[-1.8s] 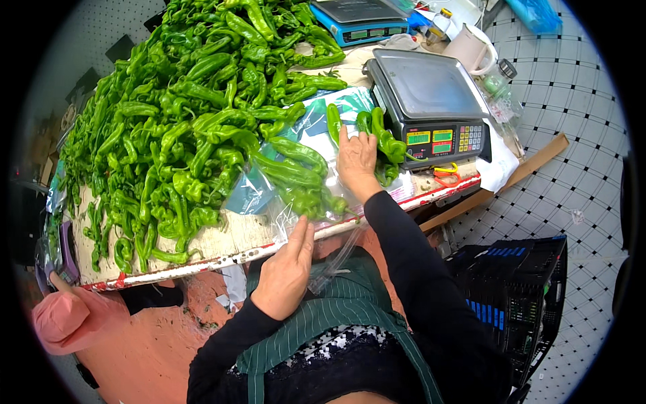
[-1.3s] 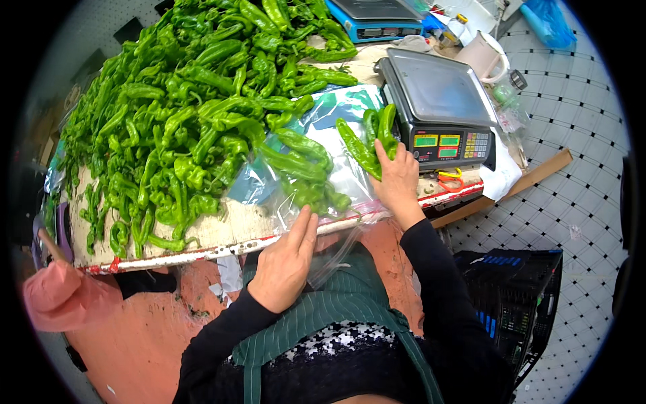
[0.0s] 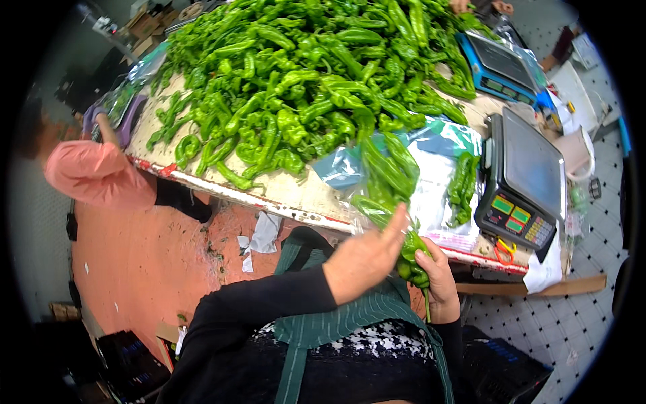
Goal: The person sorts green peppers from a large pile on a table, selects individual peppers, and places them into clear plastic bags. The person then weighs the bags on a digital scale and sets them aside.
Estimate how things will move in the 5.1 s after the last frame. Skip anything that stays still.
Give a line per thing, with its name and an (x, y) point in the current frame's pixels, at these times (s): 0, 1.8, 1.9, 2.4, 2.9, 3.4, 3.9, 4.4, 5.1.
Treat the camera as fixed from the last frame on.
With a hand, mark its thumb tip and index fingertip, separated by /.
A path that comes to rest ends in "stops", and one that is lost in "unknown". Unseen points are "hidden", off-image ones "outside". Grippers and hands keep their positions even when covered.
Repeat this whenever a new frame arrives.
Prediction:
clear plastic bag of peppers: (384, 180) (368, 179) (374, 180) (373, 181) (376, 180) (374, 181) (368, 175) (382, 165) (480, 128)
pair of long green peppers: (462, 187) (462, 187) (462, 187) (464, 174) (488, 194) (430, 266) (385, 177) hidden hidden
left hand: (380, 251)/(400, 219) (376, 256)/(401, 222) (370, 252)/(395, 217) (366, 250)/(396, 215) (369, 241)/(398, 211) (379, 243)/(405, 204) (389, 240)/(426, 196) (427, 205)/(481, 172) (404, 160)/(429, 141)
right hand: (415, 257)/(410, 236) (387, 239)/(393, 212) (414, 250)/(412, 234) (440, 188)/(461, 180) (502, 211)/(479, 188) (436, 292)/(422, 265) (372, 214)/(382, 192) (402, 215)/(400, 146) (535, 66)/(511, 75)

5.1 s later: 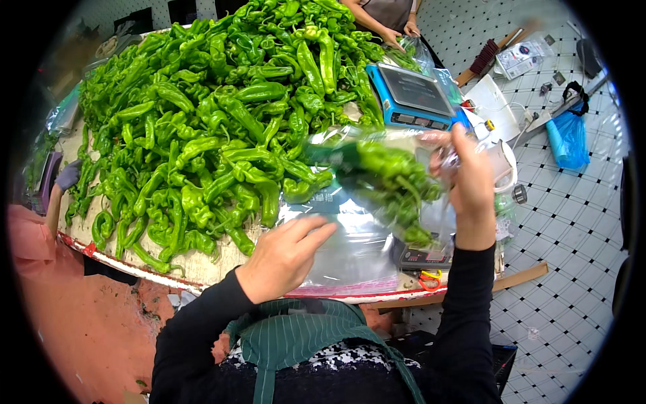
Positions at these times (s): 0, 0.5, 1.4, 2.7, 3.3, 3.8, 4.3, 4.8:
clear plastic bag of peppers: (389, 182) (398, 73) (351, 71) stops
curved green pepper: hidden hidden hidden (298, 222) (280, 220) (376, 231) (343, 298) (357, 283)
left hand: (309, 245)/(333, 226) (275, 260)/(288, 240) (307, 271)/(312, 252) (316, 264)/(317, 260) (309, 265)/(310, 259) (312, 264)/(310, 259) (309, 253)/(307, 252) (319, 260)/(325, 254)
right hand: (457, 121)/(427, 133) (437, 19)/(428, 19) (329, 137)/(331, 136) (312, 249)/(311, 215) (286, 244)/(300, 211) (372, 250)/(369, 243) (353, 312)/(338, 284) (363, 301)/(350, 277)

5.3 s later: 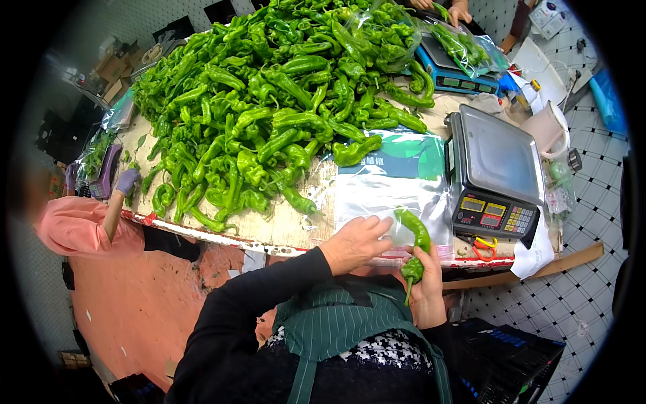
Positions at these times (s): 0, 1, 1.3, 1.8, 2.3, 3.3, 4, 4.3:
curved green pepper: (418, 237) (409, 185) (420, 178) (428, 175) (424, 181) stops
printed clear plastic bag: (392, 197) (388, 196) (385, 193) (389, 197) (386, 196) (375, 193) (378, 194) (374, 201)
bunch of knobbly green peppers: (356, 150) (356, 150) (356, 150) (356, 150) (358, 162) (330, 101) (358, 143) (374, 155)
left hand: (376, 245)/(386, 237) (380, 233)/(402, 210) (382, 237)/(405, 216) (375, 243)/(399, 221) (377, 254)/(388, 237) (371, 249)/(383, 228) (370, 251)/(385, 230) (371, 251)/(379, 233)
right hand: (416, 247)/(422, 232) (414, 197)/(414, 191) (410, 193)/(420, 187) (408, 215)/(429, 199) (347, 159)/(363, 151) (324, 137)/(328, 113) (363, 160)/(363, 152) (377, 172)/(378, 163)

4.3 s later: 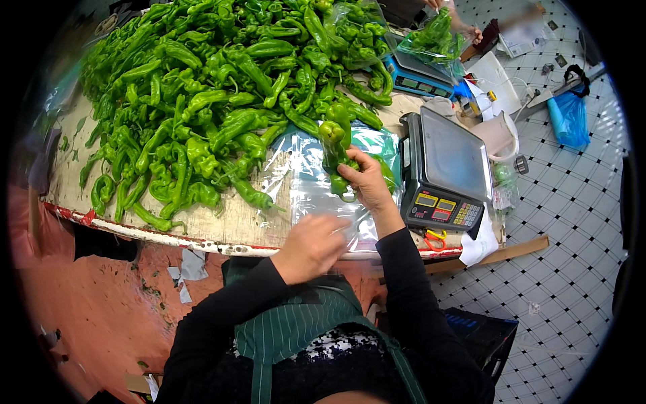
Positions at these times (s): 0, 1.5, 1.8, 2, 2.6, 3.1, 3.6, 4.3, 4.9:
printed clear plastic bag: (338, 197) (344, 188) (348, 183) (343, 180) (344, 189) (352, 187) (344, 186) (333, 182) (332, 186)
bunch of knobbly green peppers: (336, 149) (336, 197) (332, 211) (336, 213) (391, 283) (373, 252) (378, 229) (343, 177) (342, 162)
left hand: (334, 246)/(344, 229) (327, 203)/(305, 148) (312, 173)/(314, 162) (310, 176)/(307, 170) (329, 246)/(339, 232) (327, 228)/(361, 205) (345, 241)/(370, 213) (359, 246)/(387, 219) (343, 245)/(368, 219)
right hand: (339, 167)/(339, 158) (347, 223)/(336, 206) (344, 227)/(332, 217) (345, 229)/(340, 220) (397, 299)/(392, 289) (372, 267)/(371, 266) (372, 241)/(384, 240) (342, 199)/(358, 197) (336, 183)/(358, 158)

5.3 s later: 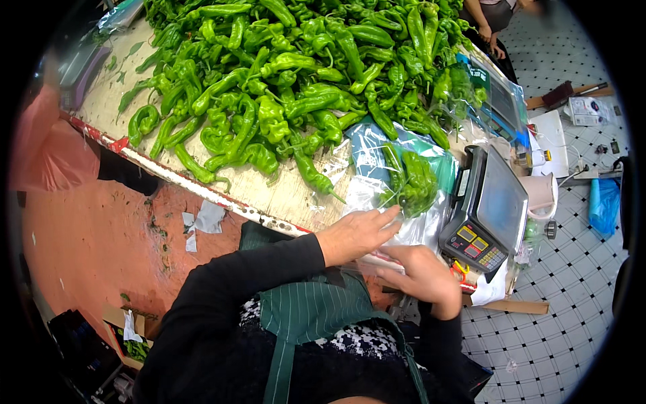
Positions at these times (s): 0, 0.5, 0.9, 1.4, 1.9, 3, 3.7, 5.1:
printed clear plastic bag: (396, 187) (413, 183) (402, 189) (404, 188) (403, 191) (409, 189) (406, 191) (413, 193)
long light green pepper: (313, 104) (319, 96) (362, 137) (356, 132) (348, 112) hidden (342, 135) (342, 135)
two green peppers: hidden hidden (330, 126) (330, 126) (330, 126) (321, 125) (321, 130) (399, 236)
left hand: (377, 245)/(401, 224) (369, 251)/(375, 243) (372, 253)/(384, 242) (371, 253)/(382, 242) (374, 254)/(383, 246) (381, 252)/(392, 240) (374, 253)/(389, 240) (393, 205)/(404, 201)
right hand: (383, 267)/(387, 240) (296, 106)/(305, 98) (357, 144)/(365, 121) (364, 160)/(361, 123) (349, 124)/(358, 114) (332, 155)/(347, 120) (341, 161)/(342, 121) (395, 244)/(405, 227)

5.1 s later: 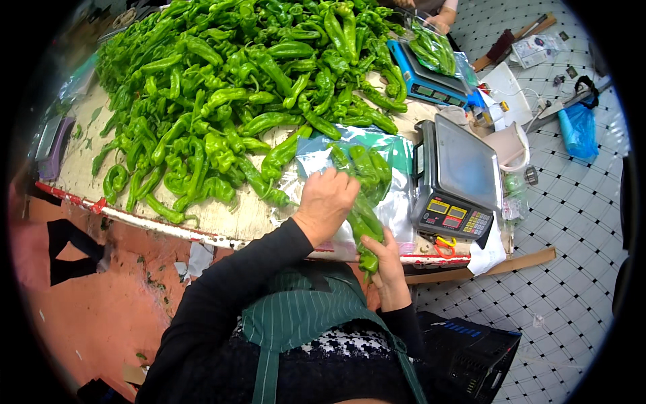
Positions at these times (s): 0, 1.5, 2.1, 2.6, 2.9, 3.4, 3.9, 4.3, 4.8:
printed clear plastic bag: (358, 182) (359, 186) (361, 192) (362, 190) (346, 198) (354, 213) (358, 200) (363, 193) (365, 193)
long light green pepper: (286, 151) (286, 151) (286, 151) (286, 151) (286, 151) (286, 151) (286, 151) (286, 151) (300, 138)
two green peppers: (365, 227) (353, 179) stops
thick green pepper: (271, 122) (271, 122) (275, 120) (244, 136) (214, 203) (237, 366) hidden hidden hidden
left hand: (343, 199)/(351, 192) (369, 231)/(373, 227) (272, 128)/(267, 111) (242, 158)/(228, 134) (215, 225)/(198, 209) (244, 377)/(247, 375) (225, 307)/(205, 306) (326, 223)/(325, 198) (290, 156)/(271, 133)
right hand: (360, 236)/(369, 218) (358, 162)/(377, 142) (364, 223)/(376, 207) (366, 249)/(371, 235) (350, 259)/(347, 245) (323, 280)/(313, 272) (338, 279)/(330, 267) (375, 257)/(374, 248) (357, 268)/(359, 257)

